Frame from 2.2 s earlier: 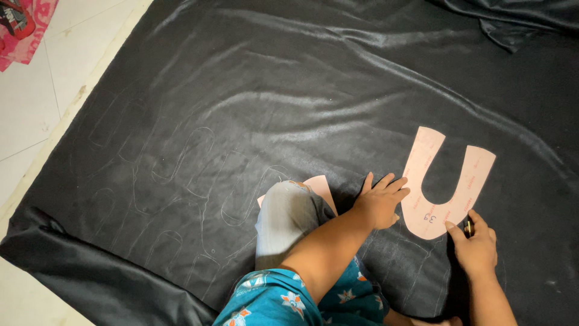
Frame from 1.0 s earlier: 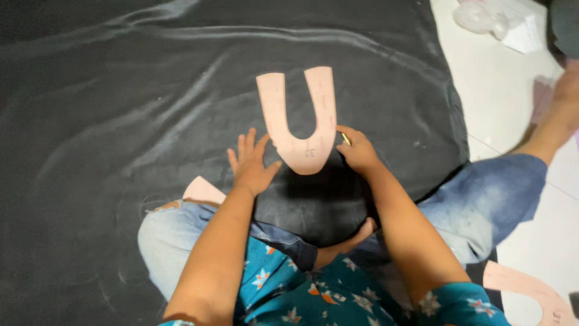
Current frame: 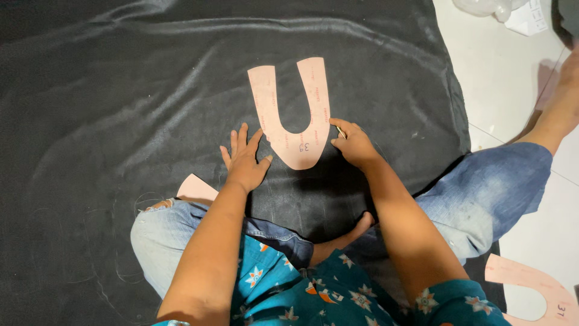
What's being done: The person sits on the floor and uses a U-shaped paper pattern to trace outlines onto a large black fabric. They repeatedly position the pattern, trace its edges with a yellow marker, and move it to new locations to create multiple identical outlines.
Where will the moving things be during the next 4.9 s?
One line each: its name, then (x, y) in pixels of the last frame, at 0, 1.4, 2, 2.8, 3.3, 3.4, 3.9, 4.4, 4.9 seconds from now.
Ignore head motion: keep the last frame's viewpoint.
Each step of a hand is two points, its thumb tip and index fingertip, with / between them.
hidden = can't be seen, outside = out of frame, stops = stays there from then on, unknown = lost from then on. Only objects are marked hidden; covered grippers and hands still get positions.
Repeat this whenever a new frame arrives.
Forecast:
yellow marker pen: (341, 132) (341, 133) (339, 133) (339, 133) (339, 135) (339, 134) (340, 135) (307, 139) (270, 143)
left hand: (270, 160)/(261, 131) (270, 162)/(261, 131) (270, 162)/(261, 130) (274, 160)/(262, 131) (281, 162)/(266, 130) (281, 160)/(269, 131) (291, 157)/(288, 135) (297, 154)/(287, 142) (301, 172)/(301, 172)
right hand: (333, 141)/(330, 119) (332, 143)/(329, 118) (326, 146)/(329, 119) (324, 147)/(330, 121) (325, 148)/(333, 123) (324, 148)/(332, 122) (325, 148)/(334, 120) (284, 123)/(282, 126) (270, 141)/(272, 148)

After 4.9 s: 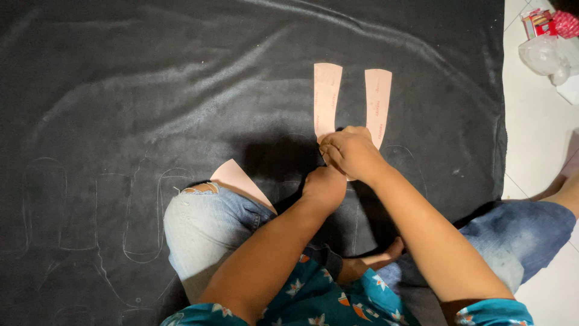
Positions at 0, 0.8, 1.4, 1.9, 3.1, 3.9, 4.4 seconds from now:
yellow marker pen: (324, 148) (326, 141) (325, 133) (326, 139) (322, 127) (320, 97) (323, 63)
left hand: (334, 181)/(333, 180) (334, 181)/(333, 181) (335, 174)/(335, 170) (335, 178)/(334, 178) (338, 172)/(338, 167) (343, 161)/(341, 153) (341, 164)/(340, 154)
right hand: (326, 146)/(324, 152) (328, 142)/(323, 142) (326, 132)/(320, 132) (328, 141)/(324, 140) (322, 125)/(320, 127) (320, 95)/(319, 96) (321, 62)/(320, 64)

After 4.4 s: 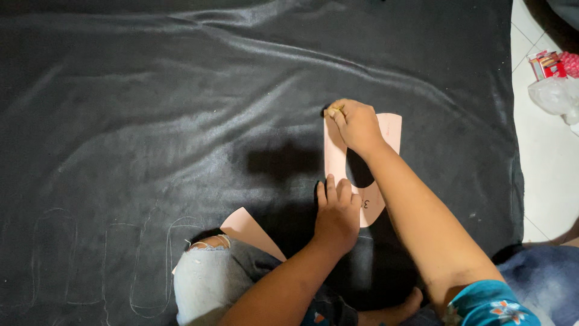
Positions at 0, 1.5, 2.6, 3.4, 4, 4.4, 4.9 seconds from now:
yellow marker pen: (333, 110) (356, 109) (353, 161) (356, 177) (378, 185) (388, 168) (355, 172)
right hand: (331, 110)/(330, 110) (359, 108)/(358, 105) (354, 160)/(351, 158) (365, 178)/(358, 175) (382, 183)/(378, 182) (391, 168)/(388, 167) (361, 171)/(355, 169)

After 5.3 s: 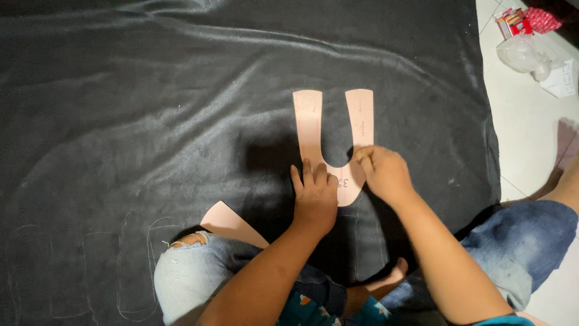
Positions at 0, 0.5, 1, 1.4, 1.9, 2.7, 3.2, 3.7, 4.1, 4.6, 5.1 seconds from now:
yellow marker pen: (360, 156) (362, 134) (359, 108) (357, 93) (358, 87) (372, 87) (381, 89) (380, 92) (380, 151) (379, 140) (375, 173)
right hand: (362, 155)/(360, 156) (364, 131)/(363, 131) (362, 104)/(359, 106) (359, 89)/(356, 92) (359, 85)/(357, 86) (374, 84)/(372, 86) (386, 86)/(383, 88) (384, 89)/(380, 90) (385, 147)/(382, 147) (385, 139)/(380, 138) (381, 174)/(376, 173)

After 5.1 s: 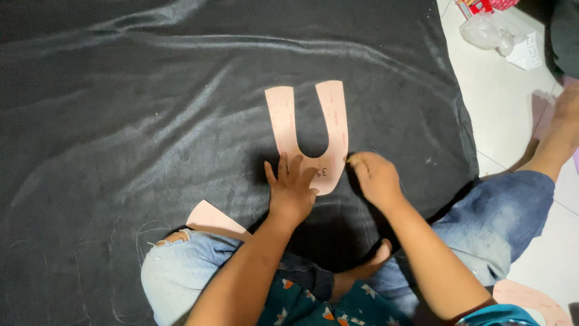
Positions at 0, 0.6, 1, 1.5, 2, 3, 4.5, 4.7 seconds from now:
yellow marker pen: (351, 160) (346, 178) (341, 188) (336, 193) (331, 194) (349, 160) (294, 164) (343, 140)
left hand: (316, 192)/(314, 170) (302, 190)/(309, 175) (285, 189)/(307, 173) (286, 184)/(303, 172) (278, 188)/(302, 175) (283, 188)/(301, 174) (322, 213)/(317, 192) (310, 185)/(296, 167)
right hand: (356, 160)/(352, 160) (350, 181)/(347, 177) (345, 189)/(340, 186) (334, 192)/(332, 191) (331, 196)/(329, 195) (350, 157)/(349, 155) (298, 163)/(296, 162) (342, 138)/(337, 138)

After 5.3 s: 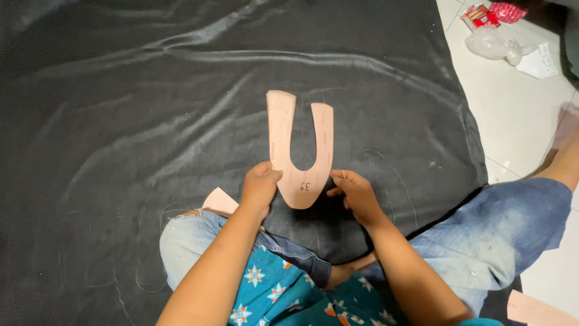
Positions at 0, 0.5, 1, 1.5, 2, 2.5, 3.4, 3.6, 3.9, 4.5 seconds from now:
pink U-shaped paper pattern marked 39: (303, 182) (288, 125) (290, 77) (286, 75) stops
yellow marker pen: (353, 153) (360, 165) (343, 127) (336, 134) (344, 147) (341, 145) (341, 146) (341, 146) (341, 146) (348, 145)
left hand: (281, 170)/(284, 164) (258, 142)/(257, 127) (266, 147)/(259, 132) stops
right hand: (339, 176)/(331, 175) (350, 169)/(339, 168) (326, 127)/(332, 124) (324, 137)/(333, 120) (336, 152)/(337, 136) (330, 149)/(333, 135) (330, 150)/(333, 134) (331, 149)/(333, 134) (331, 149)/(333, 134) (340, 146)/(339, 136)

